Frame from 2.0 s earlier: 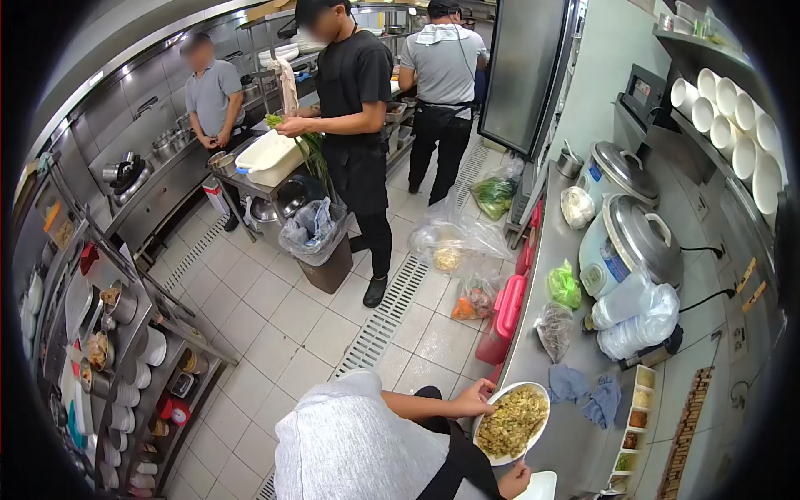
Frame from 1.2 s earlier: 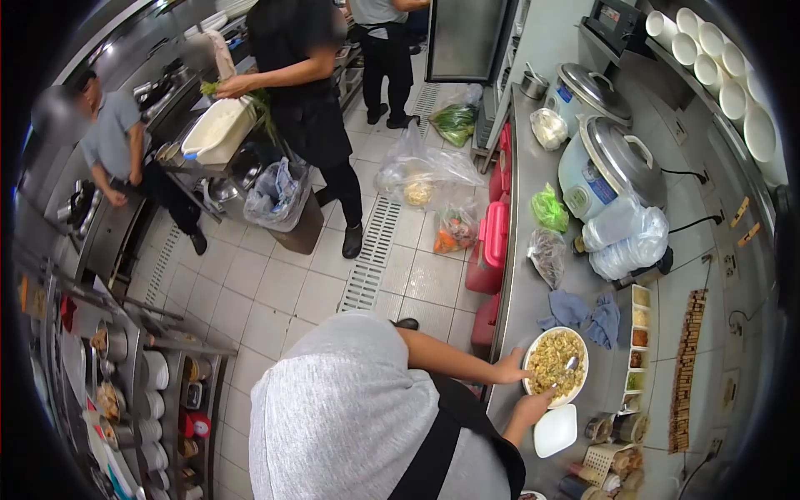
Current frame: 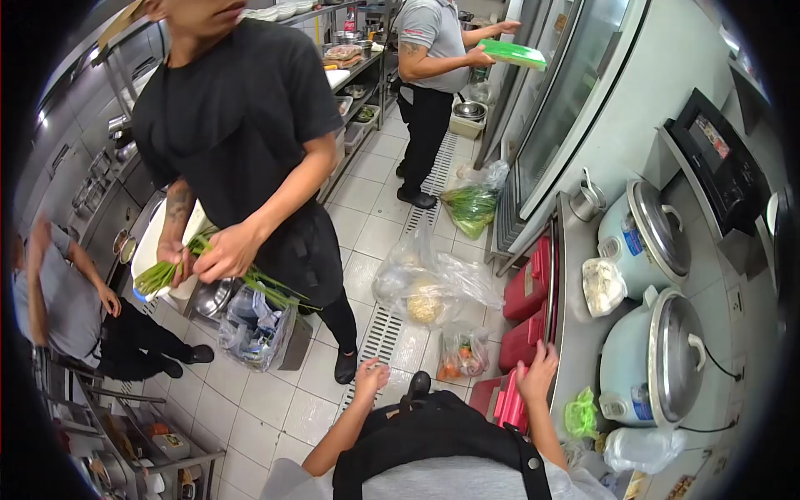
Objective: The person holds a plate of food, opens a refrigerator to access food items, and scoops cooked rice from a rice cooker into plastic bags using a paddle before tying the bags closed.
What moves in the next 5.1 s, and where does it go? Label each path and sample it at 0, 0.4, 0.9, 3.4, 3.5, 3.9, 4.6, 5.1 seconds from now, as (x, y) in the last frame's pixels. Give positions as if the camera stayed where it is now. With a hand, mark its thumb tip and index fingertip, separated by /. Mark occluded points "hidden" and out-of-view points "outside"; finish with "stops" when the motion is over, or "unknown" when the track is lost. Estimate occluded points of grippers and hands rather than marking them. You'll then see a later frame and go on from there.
glass refrigerator door: (565, 100) (565, 100) (557, 89) (498, 125) (502, 122) (527, 79) stops
left hand: (382, 362)/(378, 355) (375, 294)/(373, 293) (343, 336)/(340, 339) (502, 63)/(484, 55) (505, 88)/(496, 78) (557, 148)/(559, 142) (571, 155)/(576, 147) (576, 140)/(577, 133)
right hand: (522, 359)/(541, 338) (551, 218)/(558, 198) (593, 83)/(593, 70) (614, 78)/(630, 82) (615, 78)/(628, 81) (628, 98)/(643, 107) (618, 87)/(625, 86) (617, 86)/(624, 85)

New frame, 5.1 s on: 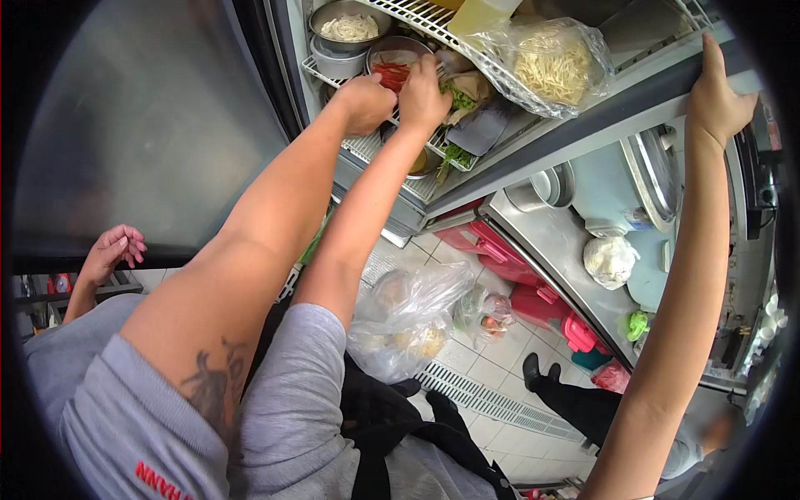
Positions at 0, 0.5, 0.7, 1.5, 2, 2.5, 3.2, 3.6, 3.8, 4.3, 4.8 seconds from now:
clear plastic bag: hidden hidden hidden hidden hidden hidden hidden hidden hidden (704, 338) (698, 309)
left hand: (449, 84)/(439, 63) (416, 135)/(410, 130) (414, 107)/(406, 107) (442, 156)/(453, 121) (585, 362)/(586, 354) (592, 368)/(591, 361) (557, 359)/(550, 355) (546, 370)/(537, 368) (554, 367)/(549, 361) (701, 349)/(706, 344) (722, 295)/(723, 294)

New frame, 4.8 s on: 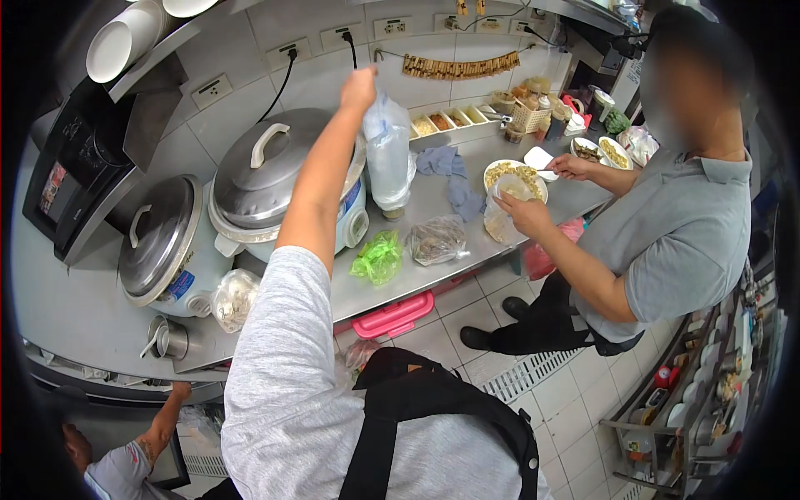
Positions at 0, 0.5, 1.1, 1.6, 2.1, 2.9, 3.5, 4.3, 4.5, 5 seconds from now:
clear plastic bag: (385, 131) (444, 226) (439, 296) (437, 302) (365, 263) (319, 290) (360, 341) (351, 393) (404, 427) (409, 421)
left hand: (365, 74)/(371, 68) (471, 304)/(486, 296) (447, 355)/(424, 301) (419, 296)/(413, 269) (325, 261)/(307, 252) (312, 328)/(285, 321) (369, 358)/(323, 364) (369, 403)/(352, 420) (418, 427)/(417, 444) (428, 425)/(420, 447)
right hand: (490, 398)/(492, 397) (474, 345)/(494, 326) (469, 315)/(464, 325) (464, 293)/(463, 295) (401, 247)/(394, 245) (317, 251)/(311, 264) (330, 199)/(311, 205) (433, 54)/(403, 9) (402, 57)/(349, 49) (398, 57)/(365, 53)

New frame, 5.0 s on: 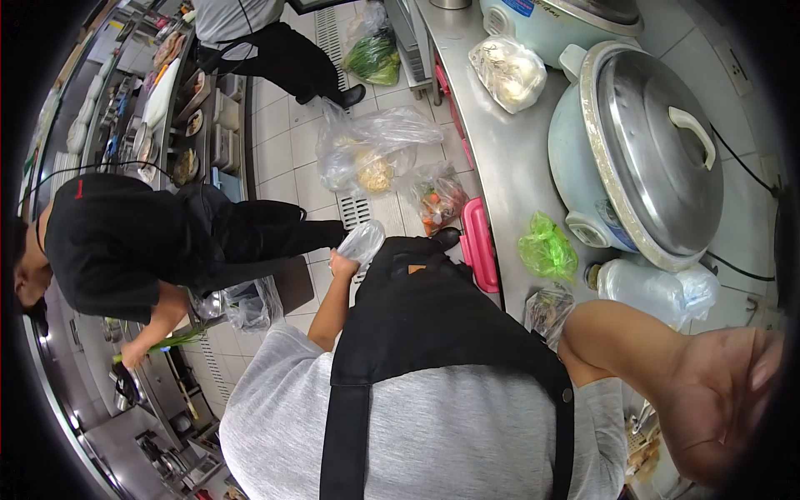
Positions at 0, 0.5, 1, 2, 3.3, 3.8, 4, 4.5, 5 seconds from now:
clear plastic bag: (361, 242) (349, 249) (351, 137) (343, 199) (340, 184) (347, 194) (347, 166) (362, 152) (359, 143)
white rice paddle: outside outside outside outside outside outside outside outside (655, 47)
steel rice cooker lid: (600, 10) (600, 10) (600, 10) (600, 10) outside outside outside (619, 31) (665, 101)
left hand: (353, 262)/(331, 249) (343, 262)/(320, 246) (345, 148)/(327, 138) (336, 209)/(325, 212) (334, 188)/(327, 185) (340, 203)/(330, 204) (343, 177)/(328, 177) (356, 162)/(340, 160) (356, 154)/(339, 152)

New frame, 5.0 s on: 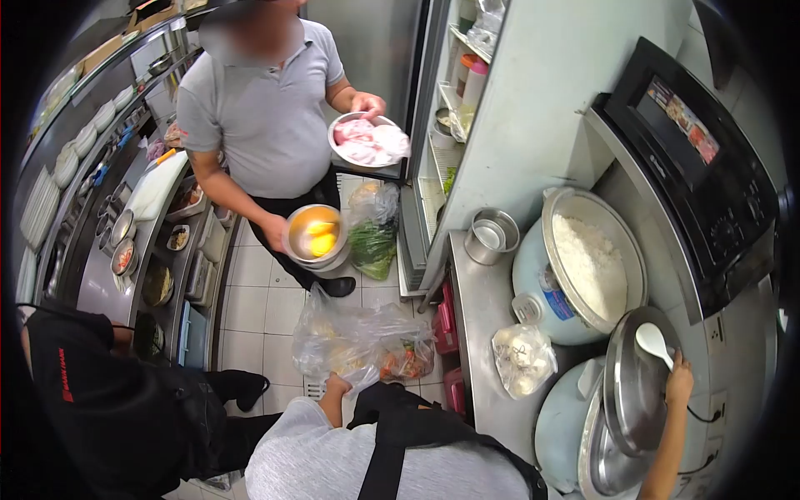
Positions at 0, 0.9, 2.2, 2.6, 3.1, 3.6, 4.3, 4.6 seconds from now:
clear plastic bag: (354, 371) (477, 325) (472, 266) (575, 195) (588, 200) (586, 201) (585, 202) (589, 207)
white rice paddle: (654, 343) (500, 288) (576, 241) (582, 251) (601, 235) (596, 239) (571, 243) (569, 260)
left hand: (350, 384)/(331, 373) (463, 344)/(453, 310) (435, 260)/(436, 251) (539, 189)/(546, 185) (566, 193)/(568, 182) stops
right hand: (679, 367)/(681, 346) (497, 323)/(508, 313) (584, 255)/(590, 266) (585, 266)/(590, 278) (612, 251)/(614, 251) (599, 250)/(607, 249) (578, 266)/(582, 265) (572, 278)/(573, 276)

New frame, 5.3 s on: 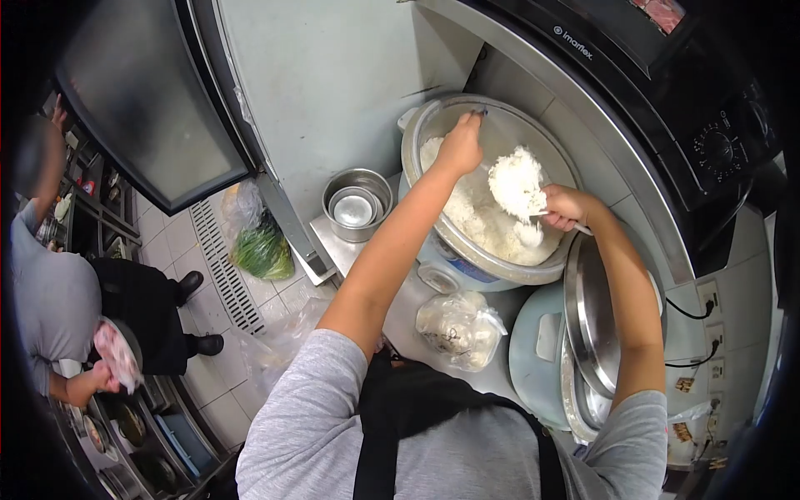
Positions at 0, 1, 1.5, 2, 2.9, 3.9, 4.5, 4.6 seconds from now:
clear plastic bag: (490, 140) (476, 164) (478, 165) (478, 138) (481, 141) (466, 137) stops
white rice paddle: (522, 190) (502, 137) (506, 141) (531, 146) (475, 219) (509, 165) (474, 192) (475, 198)
left hand: (473, 137)/(478, 110) (447, 131)/(449, 113) (448, 128)/(447, 114) (450, 117)/(448, 106) (452, 116)/(451, 106) (443, 112)/(441, 101) unknown
right hand: (537, 204)/(541, 211) (500, 153)/(509, 153) (497, 160)/(509, 167) (538, 152)/(545, 154) (482, 225)/(484, 231) (514, 163)/(521, 170) (484, 203)/(495, 198) (484, 212)/(492, 206)

